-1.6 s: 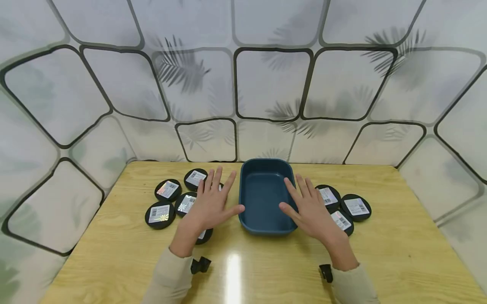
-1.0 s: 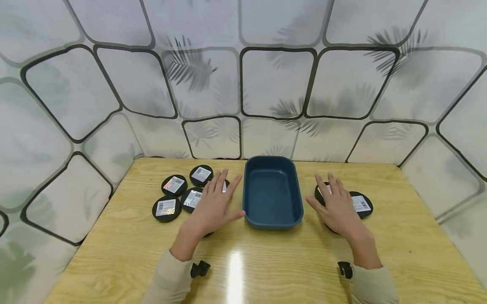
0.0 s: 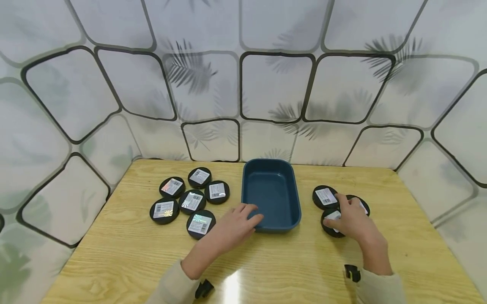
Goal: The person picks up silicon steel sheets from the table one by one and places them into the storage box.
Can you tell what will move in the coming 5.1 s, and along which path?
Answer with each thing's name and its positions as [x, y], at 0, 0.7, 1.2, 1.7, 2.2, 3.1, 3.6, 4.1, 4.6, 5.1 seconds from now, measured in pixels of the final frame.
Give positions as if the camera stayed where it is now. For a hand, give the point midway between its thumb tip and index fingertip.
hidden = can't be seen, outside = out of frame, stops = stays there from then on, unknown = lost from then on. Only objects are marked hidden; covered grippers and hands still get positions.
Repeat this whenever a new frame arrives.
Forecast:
black round disc with white label: [333, 223] [334, 222] [334, 221] [331, 222] [330, 223] [330, 224] [330, 219] [330, 211] [329, 203] [319, 194]
right hand: [330, 207] [332, 222] [331, 220] [329, 218] [328, 225] [328, 222] [330, 220] [330, 212] [326, 201] [318, 192]

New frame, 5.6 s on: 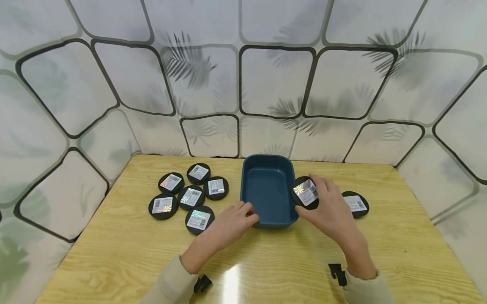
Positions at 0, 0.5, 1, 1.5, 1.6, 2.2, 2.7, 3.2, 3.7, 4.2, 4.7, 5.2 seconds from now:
black round disc with white label: [306, 193] [290, 196] [277, 198] [271, 199] [270, 200] [265, 203] [265, 207] stops
right hand: [304, 192] [288, 196] [275, 197] [268, 198] [267, 198] [262, 200] [262, 204] [260, 205] [261, 207] [262, 207] [261, 200] [264, 199]

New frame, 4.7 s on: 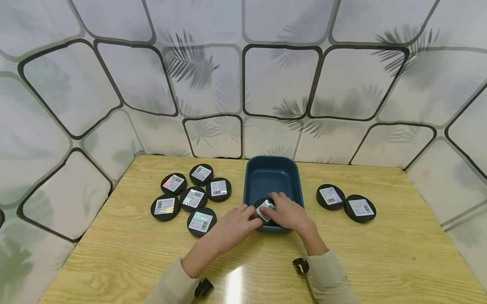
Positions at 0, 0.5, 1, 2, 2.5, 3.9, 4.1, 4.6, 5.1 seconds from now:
right hand: [264, 202] [267, 202] [267, 203] [268, 203] [268, 203] [267, 199] [270, 197] [284, 190] [317, 183]

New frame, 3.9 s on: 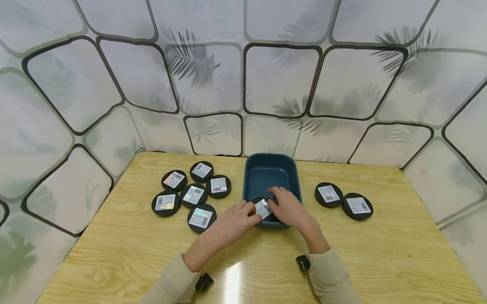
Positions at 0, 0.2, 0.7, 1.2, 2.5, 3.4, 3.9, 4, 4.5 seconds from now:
right hand: [267, 196] [269, 194] [283, 188] [316, 181] [350, 196] [354, 200] stops

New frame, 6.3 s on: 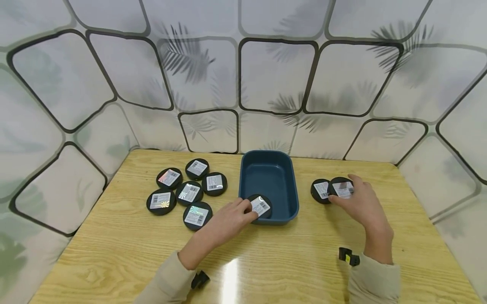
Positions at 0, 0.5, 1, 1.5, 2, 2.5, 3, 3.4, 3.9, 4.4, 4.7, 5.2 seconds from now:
black round disc with white label: [342, 190] [337, 188] [322, 189] [307, 190] [296, 192] [290, 193] [284, 194] [280, 195] [274, 198] [272, 200] [270, 201] [268, 203]
right hand: [339, 186] [335, 185] [318, 185] [304, 186] [292, 189] [287, 190] [281, 192] [276, 193] [270, 196] [267, 198] stops

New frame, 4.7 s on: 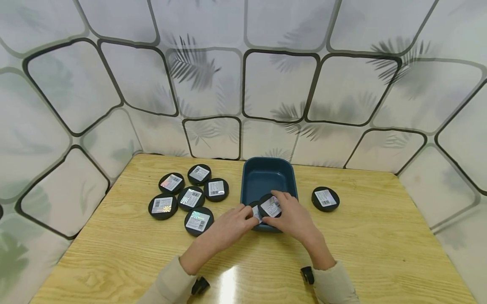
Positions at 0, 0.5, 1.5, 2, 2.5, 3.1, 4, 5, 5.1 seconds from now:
black round disc with white label: [271, 207] [269, 208] [267, 209] [266, 209] [265, 210] [263, 211] hidden [260, 212] [260, 212]

